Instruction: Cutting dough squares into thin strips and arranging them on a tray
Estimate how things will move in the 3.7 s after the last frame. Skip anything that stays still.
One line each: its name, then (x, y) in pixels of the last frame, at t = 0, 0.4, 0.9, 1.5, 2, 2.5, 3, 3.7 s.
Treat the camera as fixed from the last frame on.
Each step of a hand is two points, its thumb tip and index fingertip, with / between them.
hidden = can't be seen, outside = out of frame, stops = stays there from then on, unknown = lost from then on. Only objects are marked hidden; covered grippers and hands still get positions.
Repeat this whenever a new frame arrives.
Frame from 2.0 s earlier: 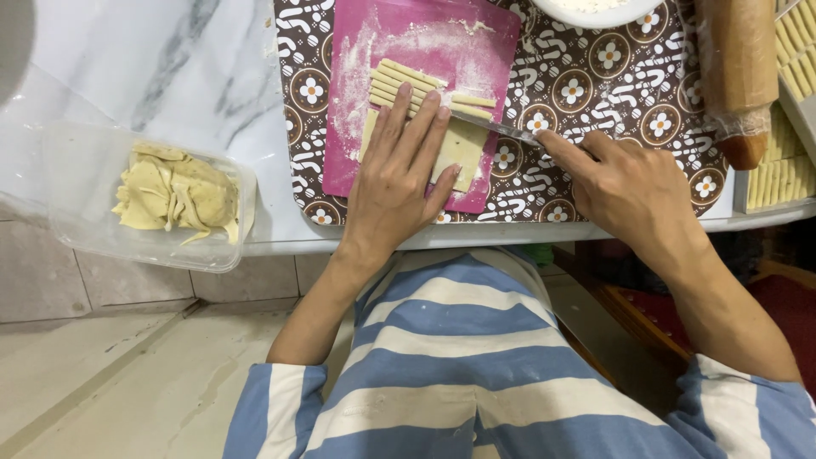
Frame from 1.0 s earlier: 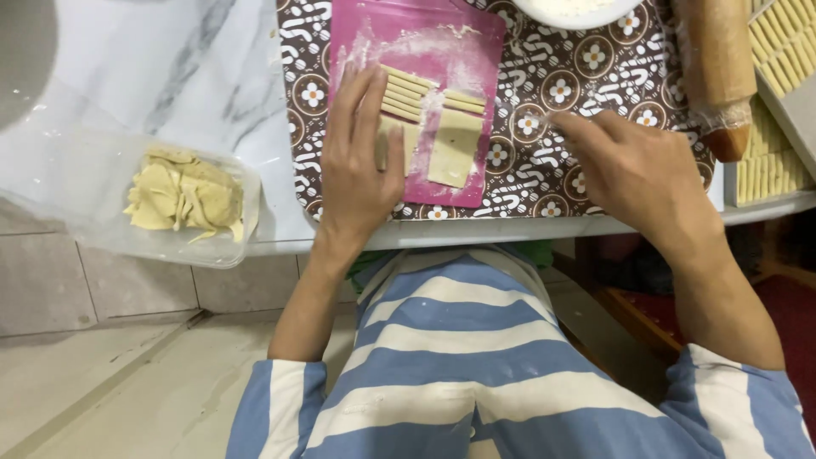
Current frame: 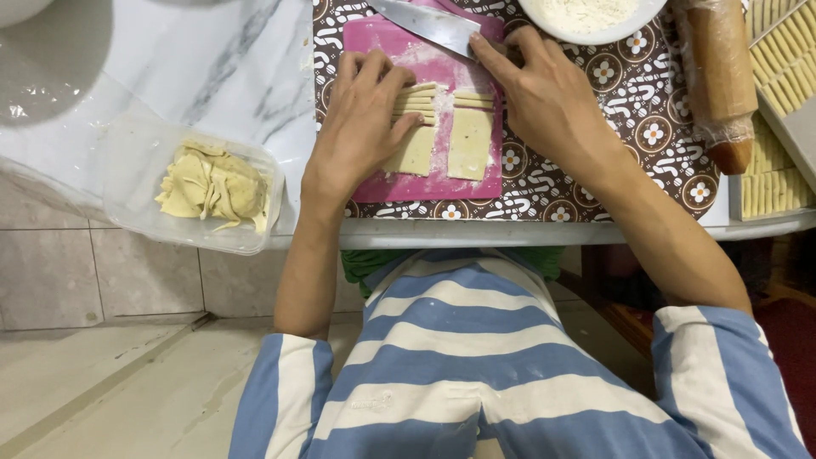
white bowl of flour: (592, 13) (592, 13) (592, 13) (592, 13) (592, 13) (592, 13) (579, 20) (522, 9)
thin dough strip: hidden hidden hidden hidden (400, 87) (392, 73) (485, 208) (441, 185)
left hand: (416, 116)/(409, 80) (412, 119)/(403, 91) (410, 120)/(408, 97) (414, 122)/(407, 105) (410, 101)/(410, 76) (393, 84)/(403, 56) (476, 219)/(500, 199) (434, 198)/(449, 176)
right hand: (512, 78)/(478, 32) (502, 86)/(473, 31) (636, 110)/(645, 80) (621, 128)/(628, 99) (618, 130)/(625, 100) (633, 93)/(647, 54) (618, 19)/(605, 16) (615, 2)/(630, 19)

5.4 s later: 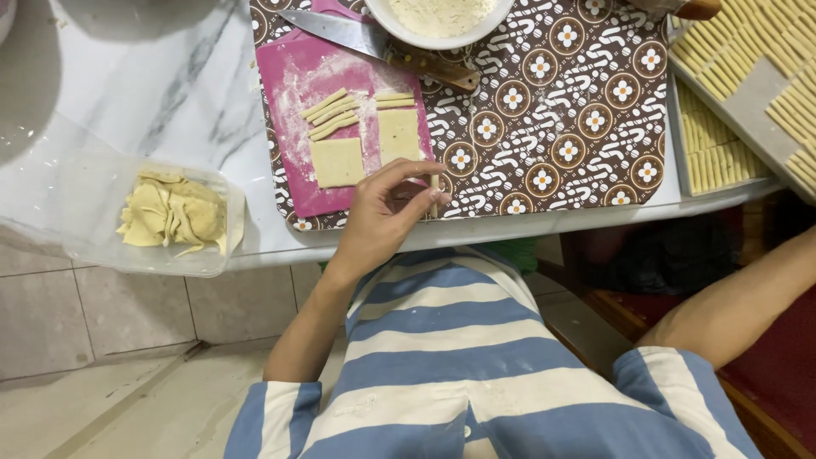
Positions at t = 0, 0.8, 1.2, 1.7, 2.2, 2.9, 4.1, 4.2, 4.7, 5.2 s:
metal baking tray of dough strips: (762, 70) (656, 118) (615, 137) (564, 136) (554, 137) (546, 122) stops
thin dough strip: (435, 191) (419, 191) (420, 184) (462, 170) (467, 174) (481, 164) (564, 185) (566, 181) stops
left hand: (440, 192)/(445, 166) (423, 187)/(423, 165) (425, 177)/(421, 158) (472, 174)/(472, 162) (472, 179)/(474, 167) (490, 164)/(491, 152) (549, 226)/(537, 190) stops

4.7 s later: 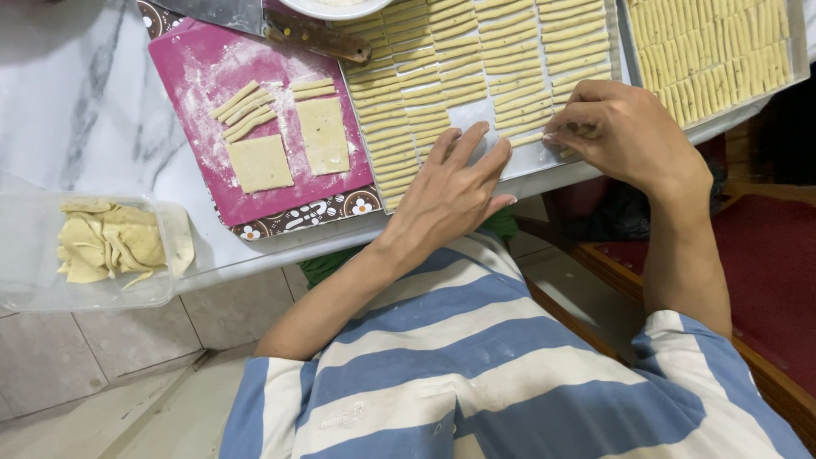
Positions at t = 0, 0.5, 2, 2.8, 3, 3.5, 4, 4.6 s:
thin dough strip: (235, 98) (235, 98) (235, 98) (245, 88) (251, 83) (245, 87) (484, 160) (519, 161)
left hand: (515, 191)/(493, 152) (513, 192)/(493, 152) (514, 191)/(499, 147) (259, 112)/(243, 83) (259, 104)/(252, 92) (254, 94)/(246, 85) (479, 167)/(486, 148) (490, 168)/(491, 163)
right hand: (559, 136)/(554, 126) (564, 132)/(560, 121) (569, 135)/(565, 119) (559, 127)/(564, 114) (549, 129)/(553, 117) (549, 126)/(554, 115) (513, 182)/(499, 141) (547, 164)/(542, 148)

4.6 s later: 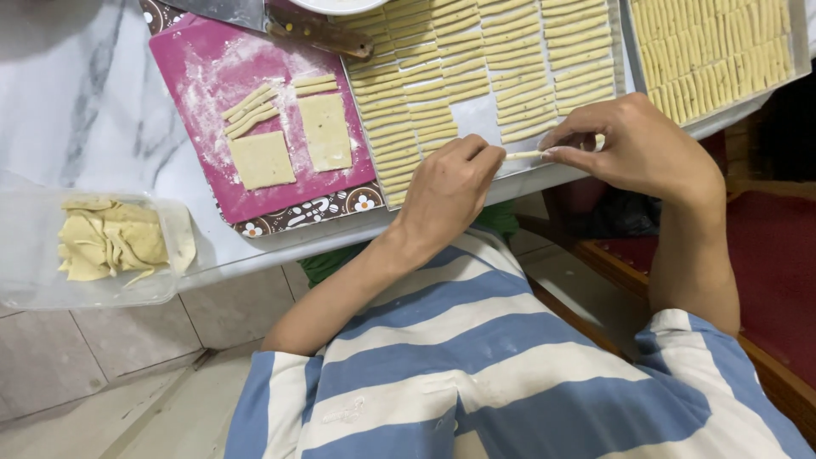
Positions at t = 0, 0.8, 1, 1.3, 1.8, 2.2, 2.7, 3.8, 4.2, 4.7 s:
thin dough strip: (524, 156) (533, 148) (535, 146) stops
thin dough strip: (246, 101) (246, 101) (246, 101) (246, 101) (246, 101) (246, 101) (247, 106) (319, 131) (522, 147) (527, 157)
left hand: (495, 163)/(495, 158) (513, 185)/(505, 160) (516, 188)/(506, 153) (516, 190)/(508, 151) (515, 189)/(509, 152) (482, 178)/(474, 154) (281, 122)/(275, 95) (341, 126)/(342, 109) (511, 155)/(516, 141) (496, 161)/(495, 161)
right hand: (553, 159)/(547, 142) (573, 150)/(570, 129) (573, 146)/(573, 127) (568, 147)/(565, 126) (575, 143)/(573, 121) (609, 122)/(608, 105) (608, 123)/(606, 102) (577, 124)/(573, 98) (537, 164)/(531, 141) (559, 155)/(556, 138)

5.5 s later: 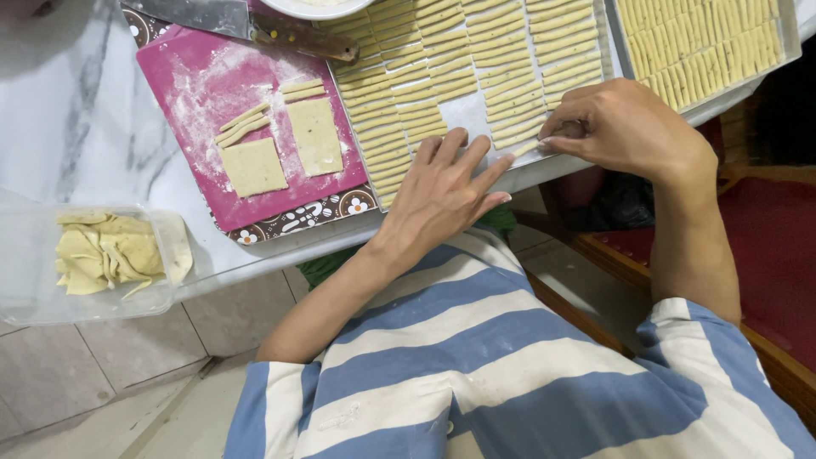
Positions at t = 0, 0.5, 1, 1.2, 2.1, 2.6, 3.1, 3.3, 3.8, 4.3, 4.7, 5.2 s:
thin dough strip: (245, 117) (245, 117) (245, 117) (245, 117) (245, 117) (245, 117) (245, 117) (245, 117) (245, 117) (256, 112) (291, 135) (515, 138)
left hand: (504, 189)/(504, 149) (506, 190)/(497, 151) (505, 187)/(491, 147) (503, 188)/(493, 147) (504, 190)/(500, 141) (502, 189)/(492, 141) (498, 189)/(494, 150) (498, 188)/(492, 149) (272, 128)/(257, 99) (263, 114)/(256, 114) (311, 132)/(312, 118) (504, 161)/(514, 142)
right hand: (554, 146)/(553, 132) (553, 149)/(555, 131) (558, 144)/(557, 126) (564, 143)/(559, 127) (565, 137)/(564, 119) (561, 132)/(561, 119) (560, 146)/(559, 127) (560, 145)/(559, 125) (563, 132)/(562, 115) (599, 99)/(596, 78) (567, 112)/(559, 85) (531, 154)/(522, 133)

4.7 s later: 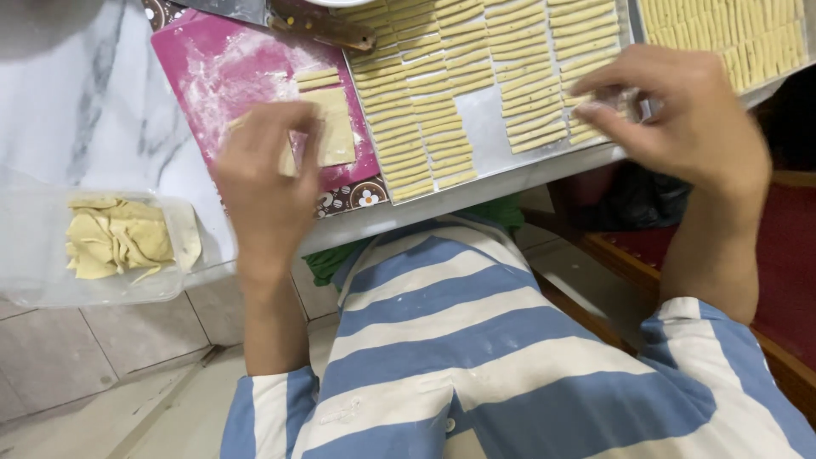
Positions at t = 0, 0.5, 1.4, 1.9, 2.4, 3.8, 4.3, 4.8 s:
kitchen knife with wooden handle: (265, 13) (265, 13) (265, 13) (265, 13) (265, 13) (265, 13) (289, 13) (326, 46)
thin dough strip: (306, 128) (531, 138) (540, 153) (539, 155) (539, 157) (535, 151) hidden hidden
left hand: (323, 125)/(325, 111) (517, 161)/(528, 142) (501, 161)/(500, 162) (507, 177)/(504, 157) (512, 182)/(505, 162) (313, 82)/(303, 62) (392, 177)/(361, 141) (366, 183)/(337, 155)
right hand: (582, 113)/(575, 86) (543, 155)/(535, 134) (578, 151)/(572, 135) (583, 149)/(583, 133) (580, 149)/(583, 131) (521, 92)/(516, 78) (384, 52)/(357, 21) (431, 68)/(391, 9)

